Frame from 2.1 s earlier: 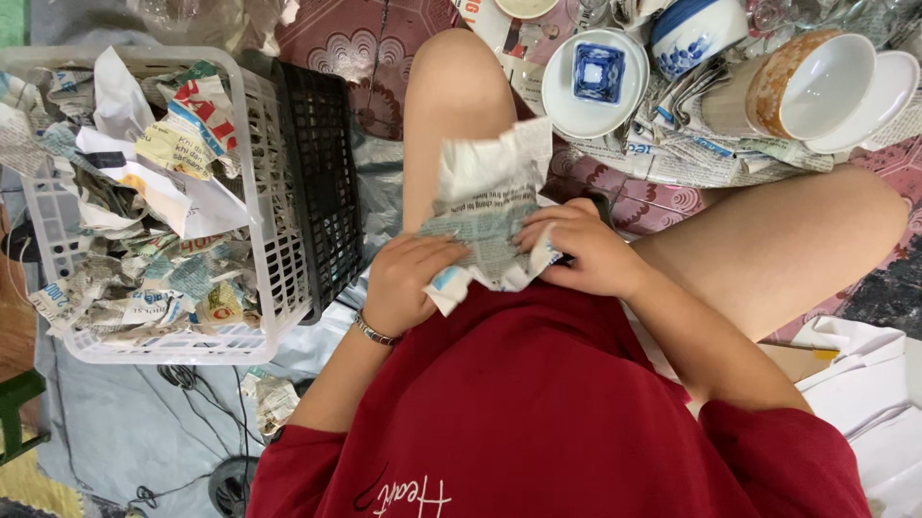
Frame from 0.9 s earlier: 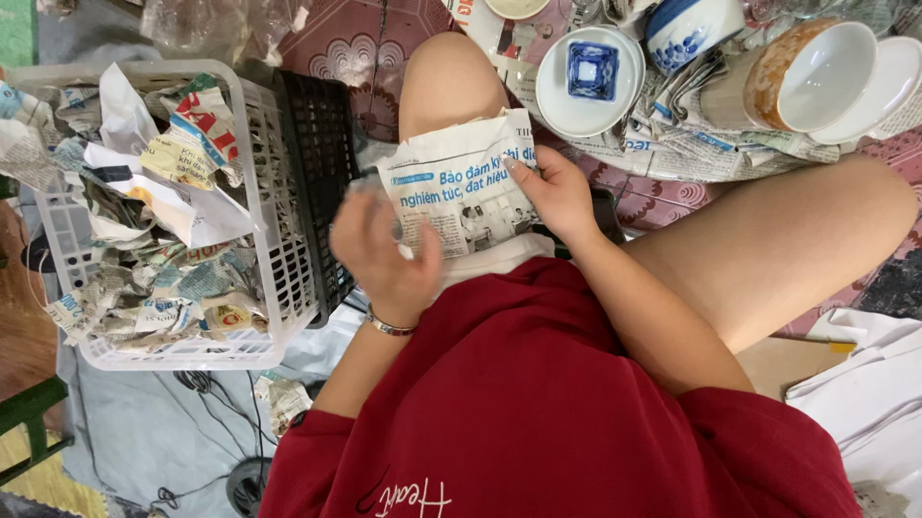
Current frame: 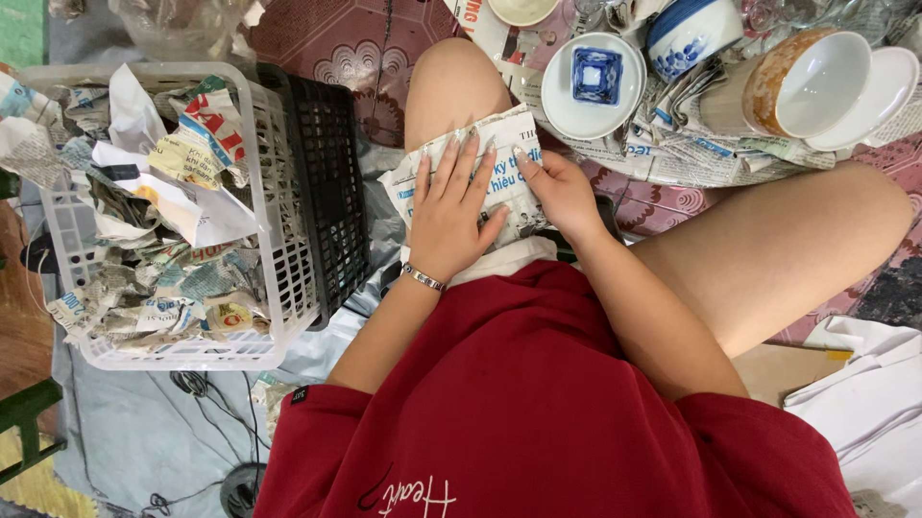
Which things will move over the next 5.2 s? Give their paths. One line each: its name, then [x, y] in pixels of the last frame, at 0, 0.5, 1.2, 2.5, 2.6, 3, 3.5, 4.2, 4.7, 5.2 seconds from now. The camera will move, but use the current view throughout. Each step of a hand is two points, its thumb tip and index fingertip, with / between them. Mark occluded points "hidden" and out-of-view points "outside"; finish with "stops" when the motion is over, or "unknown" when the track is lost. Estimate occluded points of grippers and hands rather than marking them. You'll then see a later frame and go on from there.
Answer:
newspaper piece with blue headline: [468, 184] [469, 182] [478, 184] [455, 217] [451, 205] [454, 193] [456, 193] [476, 186] [490, 180] [502, 167]
left hand: [505, 208]/[490, 150] [500, 199]/[472, 140] [494, 200]/[457, 140] [431, 251]/[441, 224] [423, 235]/[432, 216] [414, 206]/[413, 213] [480, 210]/[464, 164] [496, 214]/[470, 151] [495, 213]/[468, 153] [488, 213]/[490, 171]
right hand: [523, 160]/[511, 167] [539, 210]/[531, 217] [507, 230]/[508, 248] [522, 241]/[500, 226] [513, 222]/[504, 211] [495, 184]/[517, 188] [491, 189]/[515, 188] [530, 186]/[528, 201] [530, 195]/[528, 184] [527, 195]/[525, 177]

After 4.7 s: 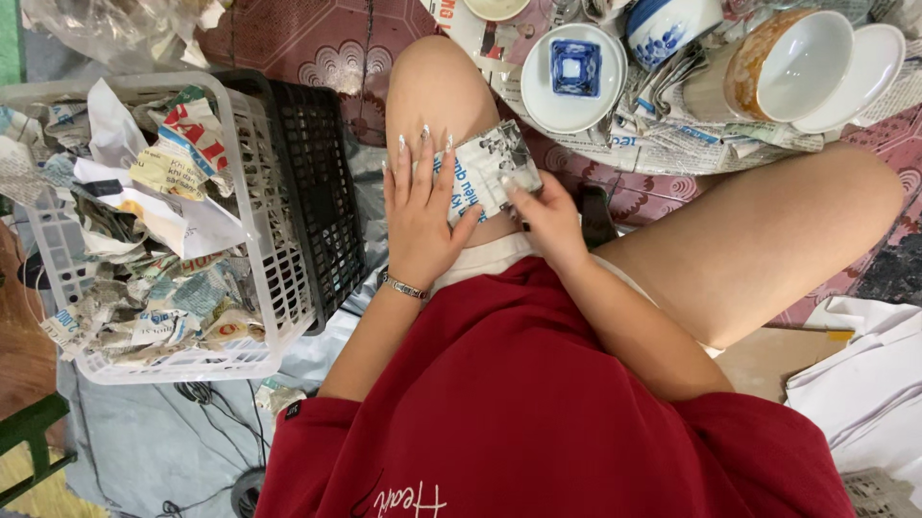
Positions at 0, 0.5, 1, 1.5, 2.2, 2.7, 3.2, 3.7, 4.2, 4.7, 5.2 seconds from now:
newspaper piece with blue headline: [473, 176] [485, 162] [449, 185] [445, 185] [467, 190] [468, 203] [510, 227] [604, 141] [632, 88] [669, 98] [684, 90]
orange patterned bowl nested in beige ribbed cup: [771, 68] [771, 68] [771, 68] [771, 68] [771, 68] [771, 68] [771, 68] [771, 68] [784, 81] [879, 126] [823, 91]
left hand: [479, 209]/[448, 150] [472, 210]/[471, 167] [443, 213]/[422, 156] [407, 189]/[378, 144] [496, 197]/[495, 141] [499, 221]/[495, 129] [528, 240]/[525, 211] [641, 139]/[641, 125] [672, 90]/[671, 77] [731, 101]/[681, 126] [749, 132]/[739, 38]
right hand: [515, 189]/[512, 177] [511, 189]/[508, 170] [484, 223]/[462, 180] [458, 248]/[436, 215] [524, 227]/[518, 202] [483, 208]/[497, 206] [580, 248]/[584, 228] [751, 153]/[852, 102] [749, 133]/[811, 125] [819, 163]/[905, 171] [778, 132]/[853, 132]

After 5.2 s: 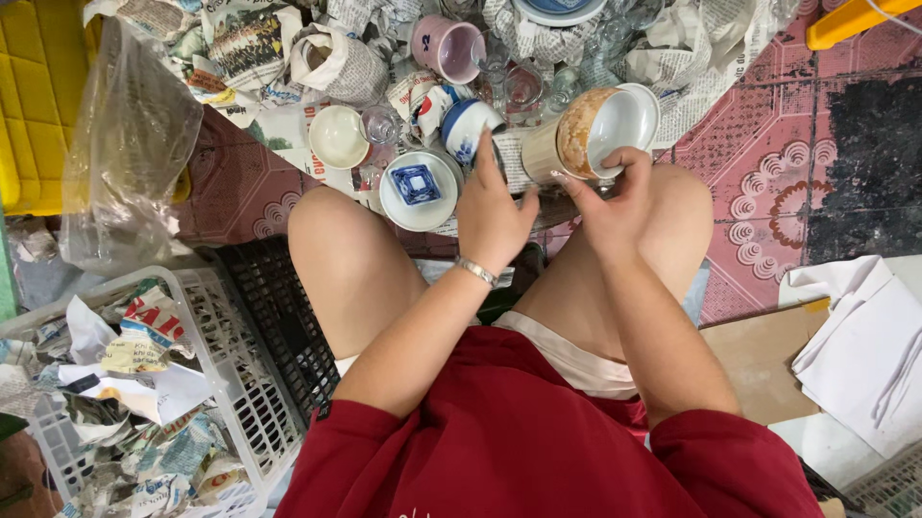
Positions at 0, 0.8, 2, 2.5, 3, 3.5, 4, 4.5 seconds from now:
newspaper piece with blue headline: [510, 158] [487, 180] stops
orange patterned bowl nested in beige ribbed cup: [583, 138] [558, 141] [495, 172] stops
crumpled newspaper piece with red and black print: [425, 108] [425, 108] [405, 114] [413, 113] [425, 108] [426, 109] [414, 76] [452, 283]
left hand: [529, 190]/[486, 136] [482, 240]/[482, 215] [340, 271]/[338, 254] [335, 269]/[334, 254] [335, 269]/[333, 254] [336, 270]/[334, 254] [335, 271]/[333, 256] [401, 329]/[389, 284]
right hand: [563, 177]/[608, 162] [541, 188]/[576, 158] [412, 138]/[382, 101] [418, 113]/[402, 107] [431, 115]/[409, 94] [428, 111]/[403, 91] [410, 30]/[411, 24] [464, 245]/[454, 228]

